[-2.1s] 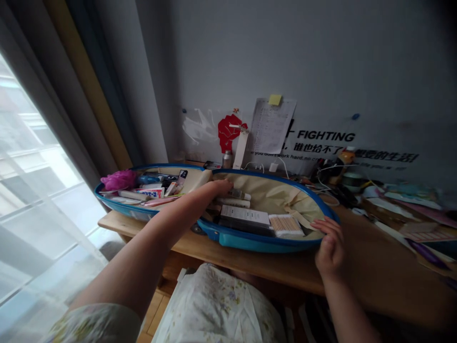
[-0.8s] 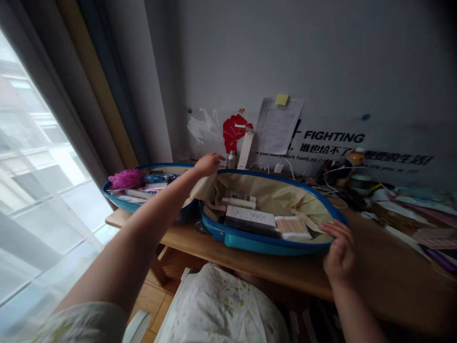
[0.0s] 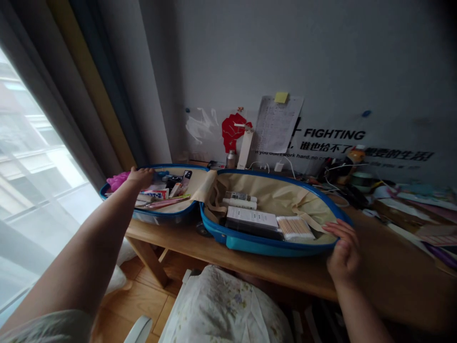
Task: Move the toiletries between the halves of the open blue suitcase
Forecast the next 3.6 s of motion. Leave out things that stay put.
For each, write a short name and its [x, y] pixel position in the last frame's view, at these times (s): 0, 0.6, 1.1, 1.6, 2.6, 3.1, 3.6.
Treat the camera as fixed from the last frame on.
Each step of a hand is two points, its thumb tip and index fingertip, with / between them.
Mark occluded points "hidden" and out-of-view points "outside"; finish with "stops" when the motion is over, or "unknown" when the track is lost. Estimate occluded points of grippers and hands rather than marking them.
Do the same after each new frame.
blue electric toothbrush: [156, 177] [272, 186] [280, 207] [278, 209] [273, 209] stops
left hand: [155, 178]/[156, 174] [263, 194]/[261, 184] [272, 213]/[269, 203] [266, 211]/[269, 206] [170, 185]/[164, 184] [161, 197]/[159, 191] [156, 193]/[157, 190]

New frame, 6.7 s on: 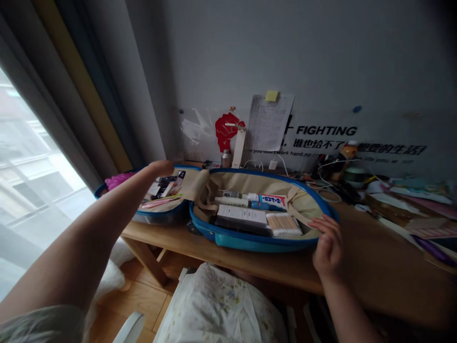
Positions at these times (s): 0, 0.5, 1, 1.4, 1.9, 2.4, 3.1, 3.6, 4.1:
small clear box with pink end: [164, 183] [165, 186] [171, 168] [233, 179] [232, 189] stops

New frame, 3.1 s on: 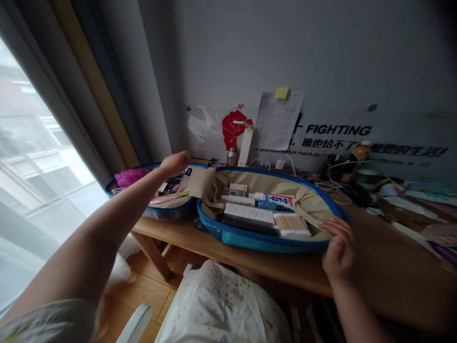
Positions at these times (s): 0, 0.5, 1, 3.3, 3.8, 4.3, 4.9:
small slim cosmetic tube: [176, 186] [176, 186] hidden [179, 187] [200, 153] [255, 179] [266, 199]

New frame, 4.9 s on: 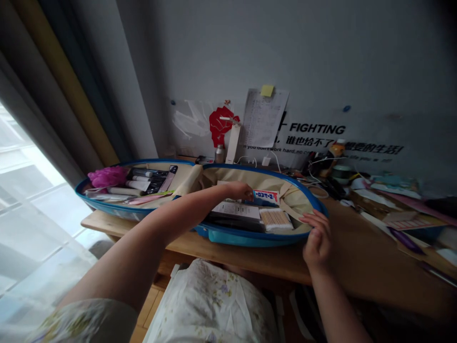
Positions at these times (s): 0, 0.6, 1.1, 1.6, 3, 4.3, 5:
small slim cosmetic tube: [252, 195] [249, 183] [251, 172] [239, 181] [235, 185] [242, 186] [240, 187]
left hand: [248, 200]/[249, 198] [251, 188]/[247, 185] [252, 178]/[248, 175] [246, 181]/[243, 180] [242, 183]/[240, 179] [245, 186]/[243, 180] [242, 189]/[240, 183]

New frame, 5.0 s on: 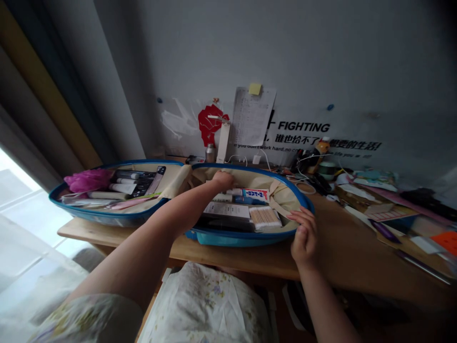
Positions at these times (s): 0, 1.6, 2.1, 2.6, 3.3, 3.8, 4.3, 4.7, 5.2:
green packaged toothbrush: [138, 200] [138, 200] hidden hidden [221, 212] [219, 215] [214, 215] stops

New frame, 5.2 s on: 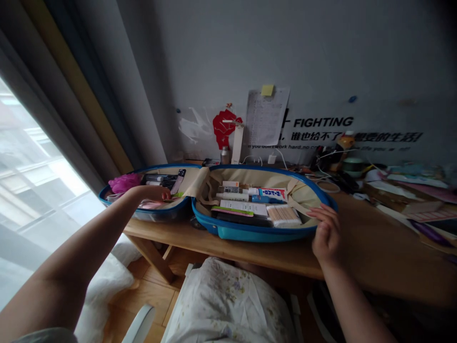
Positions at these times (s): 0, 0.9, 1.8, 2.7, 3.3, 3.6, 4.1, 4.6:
pink packaged toothbrush: [163, 200] hidden [242, 206] [237, 206] stops
toothbrush in green and pink pack: [164, 201] [164, 201] [164, 201] [164, 201] [164, 201] [163, 201] [171, 179] [236, 195]

